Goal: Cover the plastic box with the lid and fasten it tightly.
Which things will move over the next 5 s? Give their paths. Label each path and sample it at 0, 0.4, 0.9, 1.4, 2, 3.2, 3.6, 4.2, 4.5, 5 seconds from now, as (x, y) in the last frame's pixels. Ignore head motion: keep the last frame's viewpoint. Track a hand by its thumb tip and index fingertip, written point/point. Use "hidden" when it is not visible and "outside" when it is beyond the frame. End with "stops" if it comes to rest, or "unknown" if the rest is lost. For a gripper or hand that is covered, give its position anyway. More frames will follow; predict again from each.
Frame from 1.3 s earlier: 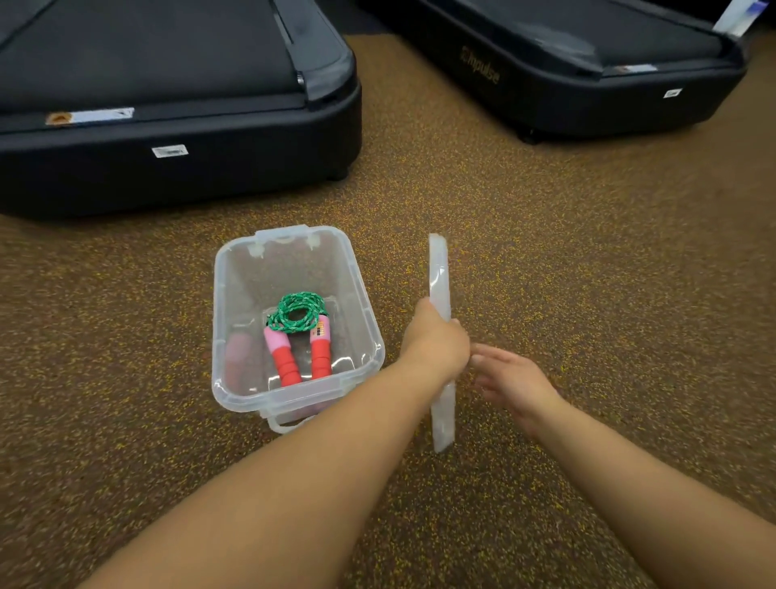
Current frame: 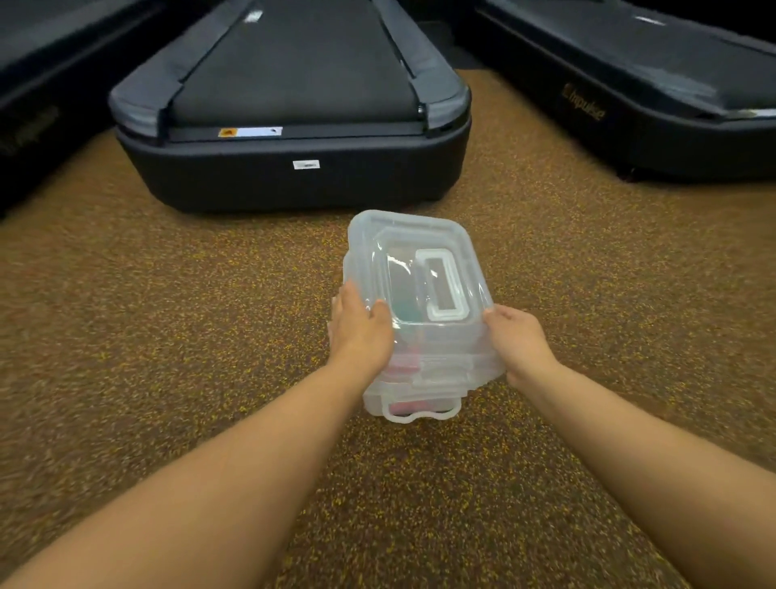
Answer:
clear plastic lid with white handle: (422, 295) (415, 308) (415, 318) (419, 368) (423, 372) (419, 374) (418, 368) stops
clear plastic box with latches: (418, 338) (418, 338) (415, 339) (419, 387) (423, 386) (420, 388) (418, 383) stops
left hand: (381, 300)/(367, 278) (362, 315)/(360, 304) (360, 339)/(354, 332) (356, 398)/(357, 395) (371, 264)/(366, 283) (388, 273)/(379, 273) (404, 320)/(401, 283) (372, 528)/(411, 424) (379, 511)/(410, 422) (401, 486)/(410, 426)
right hand: (489, 309)/(473, 307) (478, 315)/(461, 313) (469, 330)/(467, 327) (482, 387)/(470, 384) (437, 257)/(439, 277) (419, 277)/(417, 272) (429, 305)/(425, 276) (470, 524)/(448, 419) (457, 491)/(450, 418) (458, 485)/(447, 422)

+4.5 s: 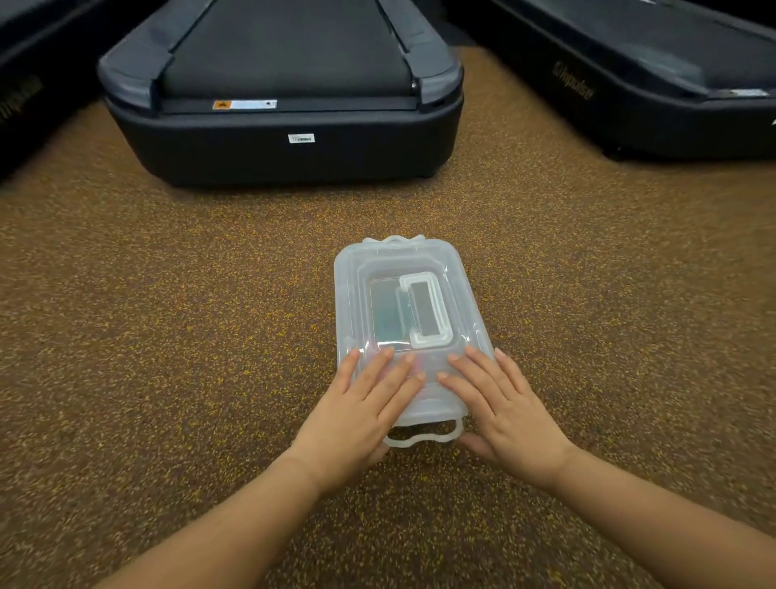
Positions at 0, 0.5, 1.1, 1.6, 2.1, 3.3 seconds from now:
clear plastic lid with white handle: (411, 323) (411, 321) (411, 322) (411, 323) (367, 325) (289, 330)
clear plastic box with latches: (411, 340) (411, 336) (411, 336) (411, 337) (367, 341) (290, 344)
left hand: (380, 453)/(408, 374) (400, 426)/(407, 376) (401, 421)/(408, 379) (377, 345)/(370, 303) (307, 342)/(321, 331) (226, 344)/(234, 337)
right hand: (450, 433)/(444, 369) (452, 424)/(442, 371) (455, 424)/(440, 374) (468, 341)/(461, 310) (428, 330)/(411, 315) (340, 324)/(353, 303)

